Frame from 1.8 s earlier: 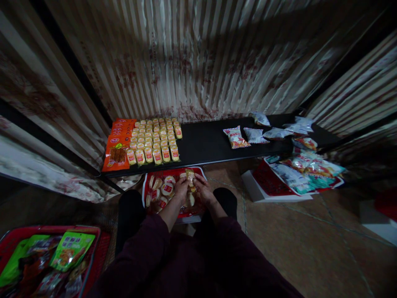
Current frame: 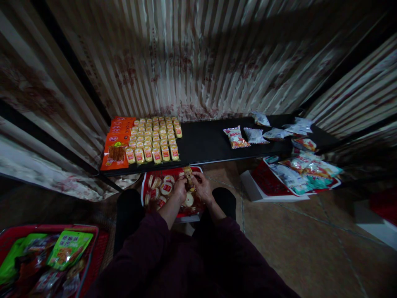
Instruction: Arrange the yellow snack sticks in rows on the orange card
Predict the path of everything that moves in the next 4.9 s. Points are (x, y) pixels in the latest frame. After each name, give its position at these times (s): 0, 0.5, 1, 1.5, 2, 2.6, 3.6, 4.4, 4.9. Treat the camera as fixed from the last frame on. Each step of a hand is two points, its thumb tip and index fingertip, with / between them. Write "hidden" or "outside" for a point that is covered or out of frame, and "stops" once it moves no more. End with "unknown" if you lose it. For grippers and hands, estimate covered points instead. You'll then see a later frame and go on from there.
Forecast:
yellow snack packet with red label: (189, 175) (190, 174) (191, 175) (193, 173) (193, 169) (193, 165) (192, 157) (190, 150) (189, 147)
left hand: (190, 178)/(188, 175) (191, 178)/(189, 174) (193, 177)/(190, 176) (192, 180)/(190, 175) (194, 176)/(191, 170) (193, 170)/(190, 168) (191, 164)/(189, 159) (190, 160)/(189, 154) (189, 157)/(189, 152)
right hand: (191, 176)/(191, 174) (195, 176)/(194, 174) (196, 176)/(194, 175) (194, 176)/(194, 173) (197, 173)/(195, 170) (197, 169)/(196, 166) (196, 161)/(194, 158) (194, 154)/(192, 152) (193, 151)/(191, 149)

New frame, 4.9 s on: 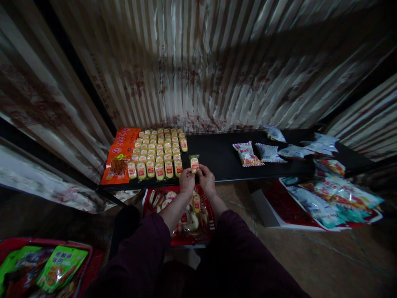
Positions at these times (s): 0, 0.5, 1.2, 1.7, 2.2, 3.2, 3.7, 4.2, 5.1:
yellow snack packet with red label: (194, 164) (193, 161) (191, 158) (190, 153) (188, 150) (186, 150) stops
left hand: (194, 175)/(194, 169) (194, 171)/(195, 166) (192, 166)/(193, 161) (191, 160)/(191, 157) (191, 157)/(192, 154) stops
right hand: (198, 169)/(196, 166) (196, 167)/(195, 164) (193, 163)/(192, 160) (192, 159)/(191, 156) (191, 156)/(190, 153) (190, 157)/(188, 153) (189, 157)/(188, 153) (190, 155)/(188, 151) (183, 156)/(183, 148)

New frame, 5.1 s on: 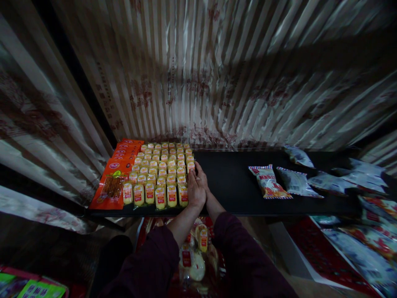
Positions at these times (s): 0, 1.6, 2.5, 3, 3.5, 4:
left hand: (198, 179)/(194, 169) (200, 183)/(194, 173) (203, 190)/(199, 181) (203, 196)/(200, 186) (203, 201)/(199, 191) (203, 207)/(199, 199)
right hand: (188, 178)/(188, 167) (194, 175)/(191, 166) (188, 192)/(185, 182) (196, 192)/(193, 182) (197, 191)/(195, 184) (198, 199)/(195, 192)

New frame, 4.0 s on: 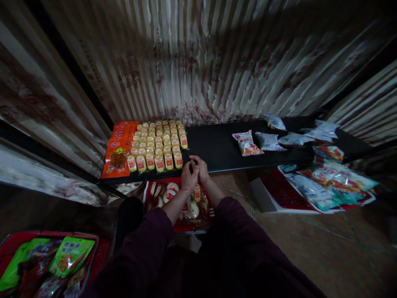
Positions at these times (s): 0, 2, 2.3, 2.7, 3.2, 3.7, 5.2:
yellow snack packet with red label: (197, 193) (193, 192) (187, 192) (186, 189) (189, 187) (189, 188) (193, 184)
right hand: (192, 161)/(189, 158) (192, 193)/(188, 189) (189, 197)/(184, 190) (190, 193)/(187, 186) (191, 194)/(191, 186) (191, 196)/(191, 187) (199, 192)/(196, 185)

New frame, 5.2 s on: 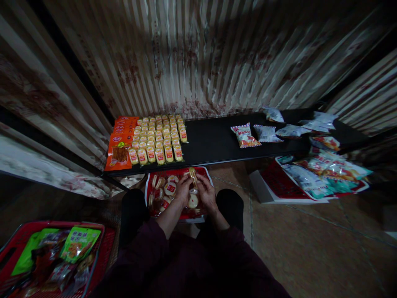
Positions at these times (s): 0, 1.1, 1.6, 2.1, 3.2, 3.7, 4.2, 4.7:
yellow snack packet with red label: (193, 175) (192, 175) (194, 173) (195, 174) (196, 166) (195, 157) (193, 153) (193, 149)
left hand: (195, 178)/(193, 175) (193, 179)/(192, 175) (195, 178)/(192, 173) (195, 180)/(193, 174) (194, 173)/(194, 168) (191, 166)/(193, 159) (189, 162)/(192, 156) (190, 158)/(192, 152)
right hand: (198, 182)/(196, 175) (198, 180)/(196, 174) (196, 180)/(196, 175) (200, 179)/(199, 174) (200, 172)/(199, 167) (198, 163)/(197, 159) (196, 158)/(196, 154) (195, 155)/(195, 151)

